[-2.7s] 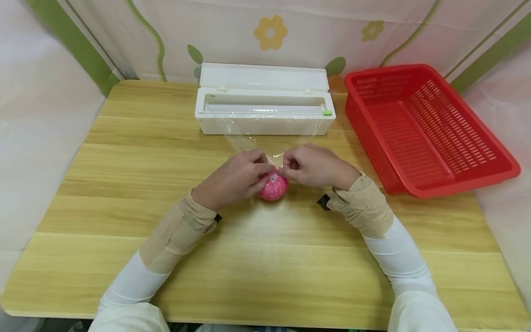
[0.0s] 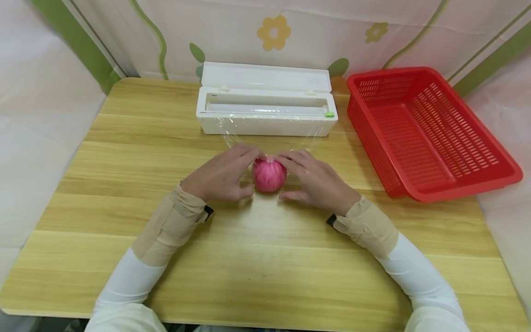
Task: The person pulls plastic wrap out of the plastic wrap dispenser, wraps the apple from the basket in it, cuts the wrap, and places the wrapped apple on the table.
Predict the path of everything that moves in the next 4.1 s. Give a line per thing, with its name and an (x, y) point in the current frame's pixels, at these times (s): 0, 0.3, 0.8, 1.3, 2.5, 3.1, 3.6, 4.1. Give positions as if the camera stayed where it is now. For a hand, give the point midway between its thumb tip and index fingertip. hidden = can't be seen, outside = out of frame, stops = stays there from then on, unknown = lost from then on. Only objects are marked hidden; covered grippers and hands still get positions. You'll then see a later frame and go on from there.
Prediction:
pink-red apple: (269, 175) (270, 174) (269, 172) (271, 168) (270, 163) (270, 158) (269, 154) (269, 151)
clear plastic wrap sheet: (268, 142) (269, 142) (269, 139) (269, 138) (270, 136) (269, 133) stops
left hand: (259, 175) (262, 178) (266, 177) (268, 173) (265, 165) (262, 155) (262, 150) (263, 150)
right hand: (275, 178) (275, 176) (274, 175) (274, 171) (274, 166) (277, 158) (278, 151) (277, 148)

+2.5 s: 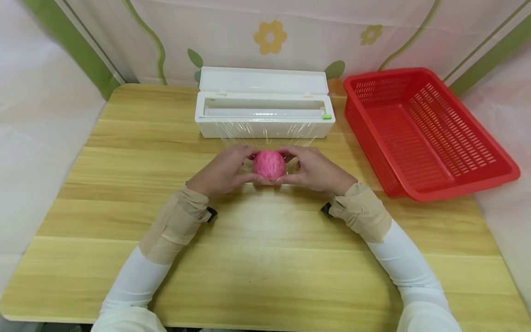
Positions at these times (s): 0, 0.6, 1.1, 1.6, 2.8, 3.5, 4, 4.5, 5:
pink-red apple: (269, 166) (268, 161) (268, 157) (267, 154) (268, 146) (267, 140) (269, 136) stops
clear plastic wrap sheet: (268, 139) (267, 136) (267, 134) (267, 133) (268, 134) (267, 132) stops
left hand: (264, 168) (261, 158) (260, 153) (261, 153) (265, 145) (266, 138) (263, 139) (265, 132) (263, 130)
right hand: (273, 169) (276, 160) (277, 153) (275, 150) (277, 144) (274, 145) (274, 138) (274, 133) (273, 129)

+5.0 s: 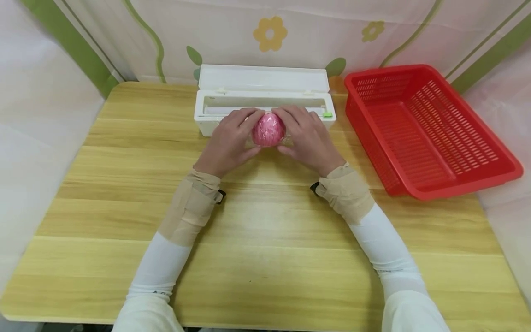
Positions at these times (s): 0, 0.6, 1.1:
pink-red apple: (269, 130) (268, 122) (270, 104)
clear plastic wrap sheet: (269, 126) (268, 122) (271, 106)
left hand: (263, 128) (264, 121) (265, 105)
right hand: (274, 128) (271, 120) (273, 105)

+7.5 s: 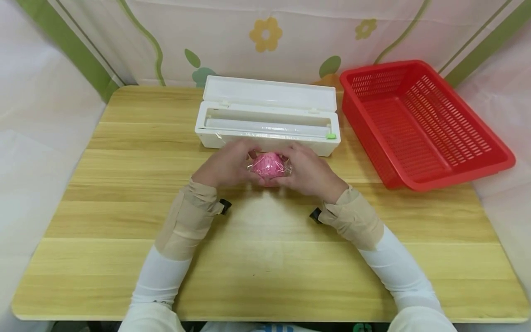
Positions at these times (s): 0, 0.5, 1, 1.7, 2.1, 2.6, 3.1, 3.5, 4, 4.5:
pink-red apple: (268, 167) (271, 163) (273, 159) (274, 156) (274, 157) (280, 161) hidden hidden hidden hidden
clear plastic wrap sheet: (269, 160) (273, 157) (278, 154) (283, 152) (282, 152) (307, 161) stops
left hand: (266, 171) (275, 163) (273, 159) (273, 153) (275, 153) (318, 127) (326, 127) (327, 120) (340, 126) unknown
right hand: (268, 169) (273, 166) (270, 159) (320, 127) (333, 125) (333, 131) stops

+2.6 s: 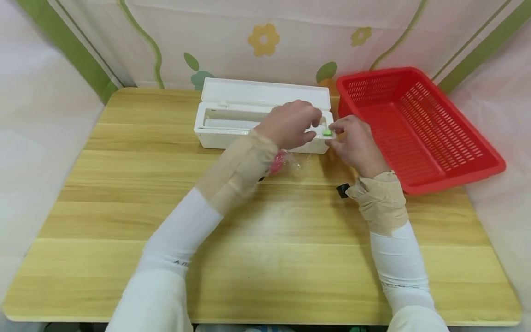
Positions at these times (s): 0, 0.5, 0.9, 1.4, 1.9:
left hand: (314, 130) (321, 131) (322, 123) (336, 129) unknown

